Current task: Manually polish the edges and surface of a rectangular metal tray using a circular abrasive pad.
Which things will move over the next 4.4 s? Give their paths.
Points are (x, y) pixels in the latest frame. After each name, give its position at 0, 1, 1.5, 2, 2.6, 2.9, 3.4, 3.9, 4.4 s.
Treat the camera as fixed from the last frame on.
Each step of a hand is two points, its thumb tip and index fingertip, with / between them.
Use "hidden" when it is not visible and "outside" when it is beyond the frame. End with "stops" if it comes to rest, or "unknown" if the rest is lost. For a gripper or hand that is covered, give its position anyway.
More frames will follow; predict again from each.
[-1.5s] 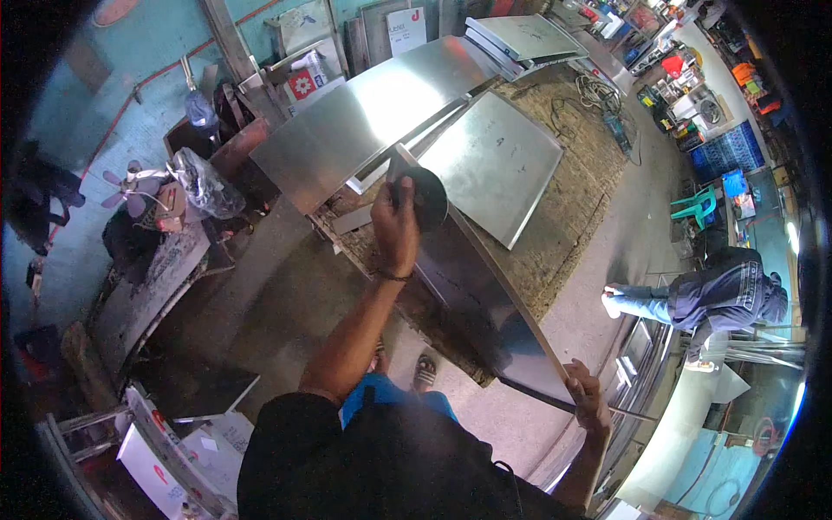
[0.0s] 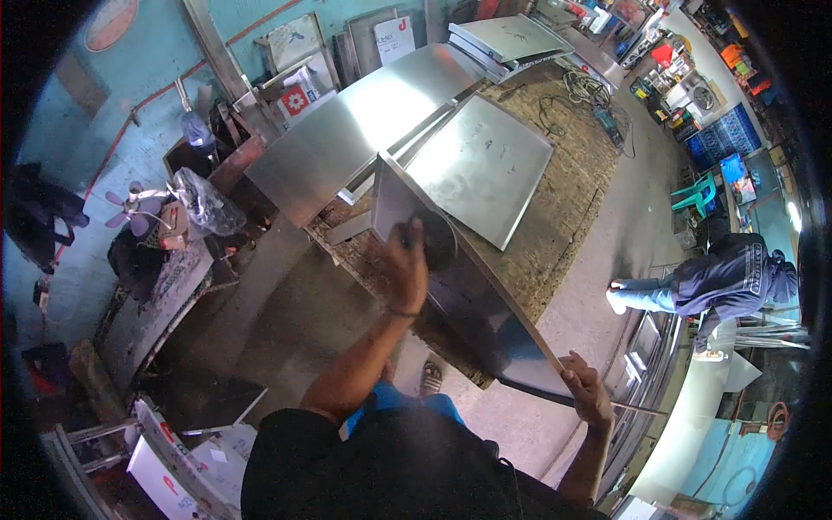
rectangular steel tray with marker writing: (462, 289) (452, 284) (463, 303) (456, 288) (456, 282) (476, 312) (477, 308) (488, 299) (479, 279)
round red and green abrasive pad: (432, 240) (402, 220) (450, 269) (431, 256) (486, 317) (458, 290) (392, 264) (397, 334) (436, 384)
left hand: (415, 221)/(413, 228) (407, 210)/(395, 208) (439, 248)/(426, 244) (426, 240)/(413, 237) (488, 304)/(470, 297) (459, 275)/(442, 269) (386, 252)/(369, 244) (382, 319)/(388, 314) (448, 359)/(444, 373)
right hand: (563, 370)/(552, 372) (561, 373)/(550, 375) (562, 373)/(551, 374) (557, 372)/(547, 375) (555, 364)/(545, 365) (552, 358)/(543, 366) (551, 352)/(545, 365) (553, 330)/(560, 328) (561, 306)/(566, 316)

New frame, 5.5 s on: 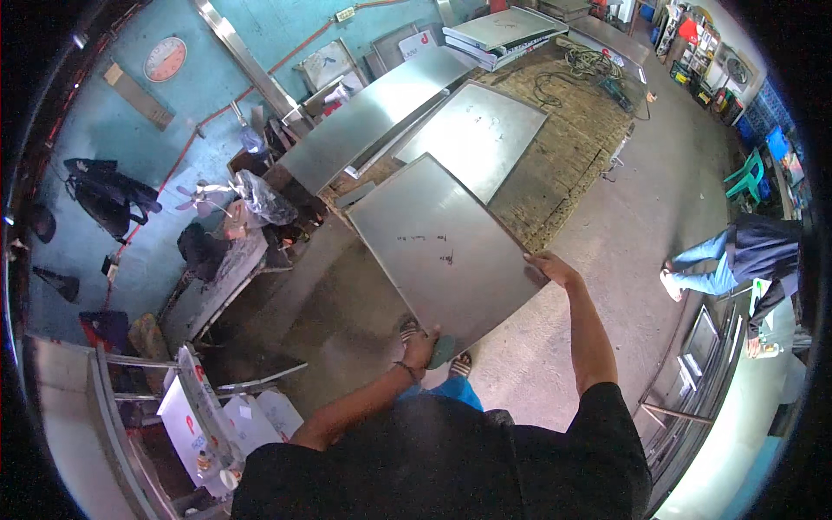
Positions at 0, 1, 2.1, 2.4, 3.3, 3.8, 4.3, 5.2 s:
rectangular steel tray with marker writing: (439, 247) (434, 252) (452, 258) (450, 257) (439, 246) (439, 251) (429, 247) (420, 235)
round red and green abrasive pad: (441, 351) (421, 359) (323, 279) (324, 268) (326, 244) (314, 227) (313, 208) (323, 203)
left hand: (440, 327)/(437, 333) (424, 342)/(423, 348) (316, 282)/(325, 275) (314, 264)/(321, 273) (316, 242)/(318, 255) (303, 227)/(305, 240) (305, 207)/(303, 220) (314, 201)/(319, 213)
right hand: (524, 254)/(528, 266) (512, 250)/(517, 239) (531, 256)/(538, 252) (529, 257)/(537, 251) (482, 227)/(493, 222) (412, 197)/(409, 190) (418, 200)/(416, 196) (410, 204)/(408, 198)

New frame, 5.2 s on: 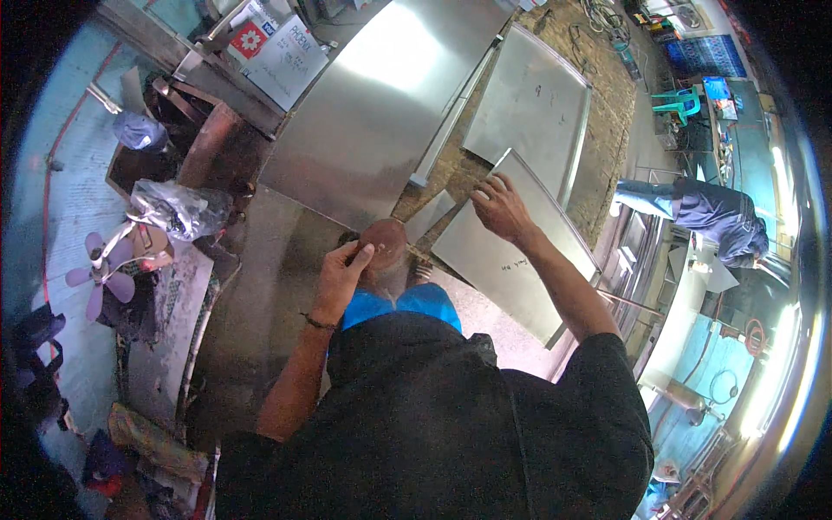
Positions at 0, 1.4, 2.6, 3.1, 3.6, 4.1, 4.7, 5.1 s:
round red and green abrasive pad: (382, 243) (384, 245) (403, 215) (479, 139) (461, 154) (471, 140) (482, 138) (483, 143)
left hand: (372, 247)/(375, 255) (382, 241)/(385, 242) (418, 217)/(408, 202) (484, 143)/(475, 137) (471, 157)/(465, 147) (475, 144)/(469, 138) (487, 144)/(480, 135) (490, 150)/(485, 142)
right hand: (478, 205)/(473, 197) (435, 262)/(438, 253) (507, 219)/(516, 210) (498, 210)/(513, 198) (490, 208)/(506, 192) stops

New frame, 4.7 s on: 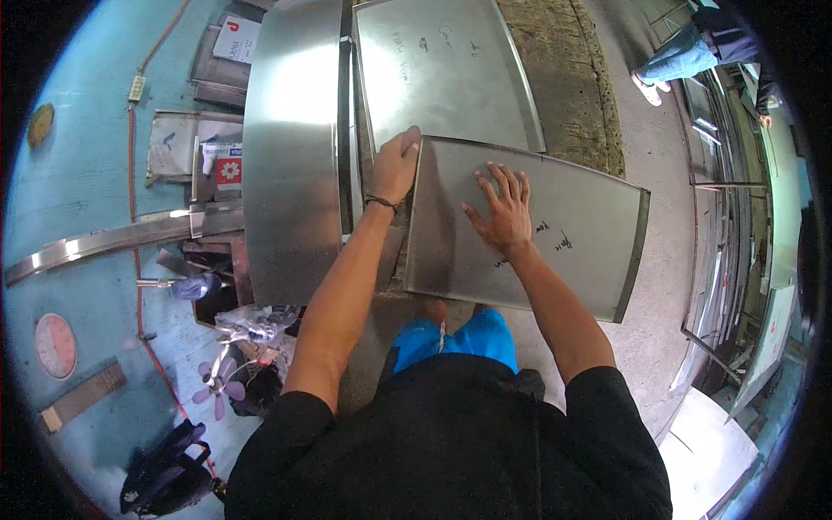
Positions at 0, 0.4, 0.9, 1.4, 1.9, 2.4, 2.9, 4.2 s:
rectangular steel tray with marker writing: (524, 227) (525, 227) (519, 223) (506, 231) (512, 231) (500, 237) (512, 262) (430, 289)
round red and green abrasive pad: (412, 139) (412, 146) (402, 231) (371, 259) (320, 239) (310, 243) stops
left hand: (414, 145)/(409, 138) (418, 151)/(414, 144) (409, 235)/(405, 219) (360, 258)/(358, 251) (308, 231)/(301, 224) (443, 263)/(431, 229) (461, 257)/(455, 226) (382, 273)/(383, 258)
right hand: (467, 207)/(478, 174) (465, 208)/(479, 174) (478, 209)/(488, 176) (493, 148)/(498, 134) (493, 135)/(501, 135) (536, 145)/(544, 148) (567, 198)/(574, 202) (469, 289)/(483, 279)

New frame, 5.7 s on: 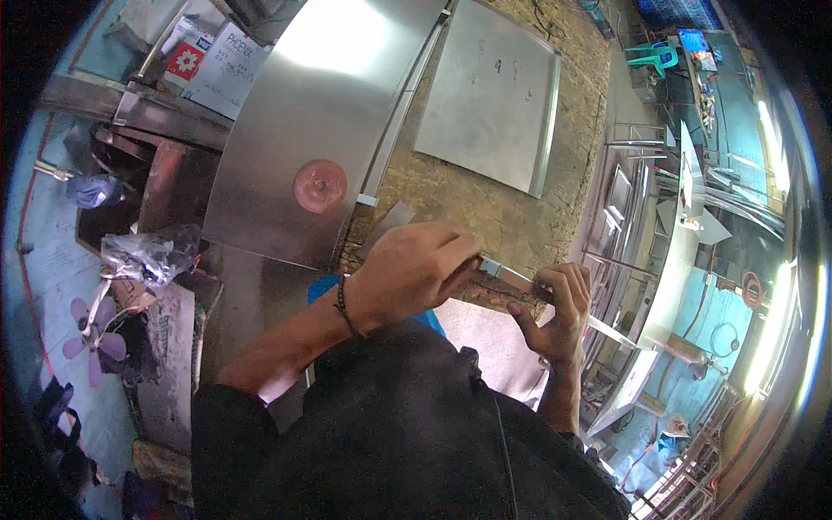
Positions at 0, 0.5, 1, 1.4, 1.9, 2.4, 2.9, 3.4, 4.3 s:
rectangular steel tray with marker writing: (501, 283) (501, 283) (502, 281) (502, 281) (502, 274) (506, 275) (505, 278) (504, 277) (483, 279)
left hand: (467, 268)/(470, 249) (471, 257)/(466, 242) (477, 260)/(477, 245) (479, 259)/(477, 246) (456, 244)/(456, 234) (465, 260)/(477, 238) (475, 255)/(476, 239) (472, 257)/(467, 240) (396, 210)/(390, 210)
right hand: (503, 302)/(536, 280) (502, 304)/(540, 280) (502, 303)/(539, 279) (504, 301)/(540, 278) (508, 297)/(543, 274) (506, 299)/(541, 274) (517, 286)/(542, 273) (510, 291)/(543, 272) (507, 301)/(540, 283)

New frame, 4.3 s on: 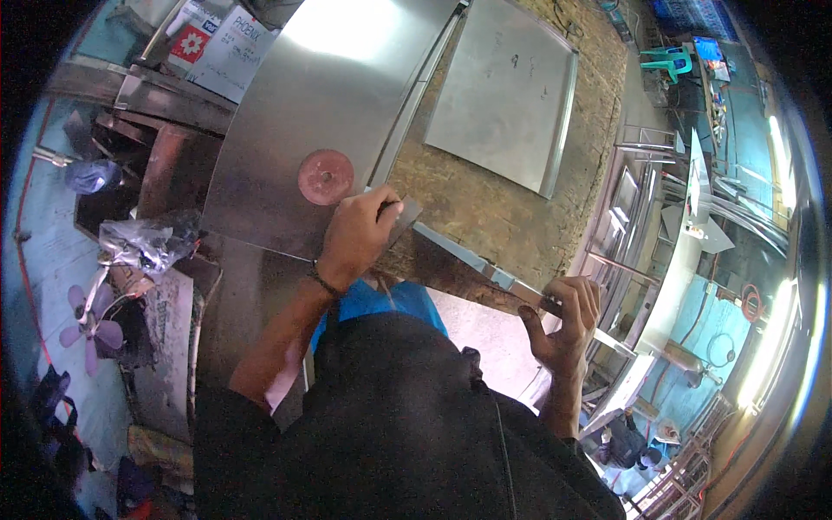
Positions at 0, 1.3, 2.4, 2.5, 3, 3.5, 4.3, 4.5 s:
rectangular steel tray with marker writing: (491, 282) (512, 278) (504, 261) (505, 264) (501, 284) (496, 291) (494, 293) (491, 296)
small flat metal strip: (404, 217) (396, 213) (429, 233) (443, 235) (467, 244) (464, 246) (470, 252) (462, 254)
left hand: (404, 205)/(397, 205) (380, 239)/(365, 223) (423, 252)/(430, 231) (438, 258)/(444, 233) (472, 266)/(460, 276) (469, 267)/(462, 279) (469, 268)/(454, 280) (461, 264)/(447, 279)
right hand: (515, 306)/(549, 290) (505, 290)/(539, 270) (516, 272)/(548, 263) (515, 275)/(546, 263) (505, 299)/(510, 275) (504, 302)/(508, 280) (510, 309)/(506, 285) (513, 313)/(503, 286)

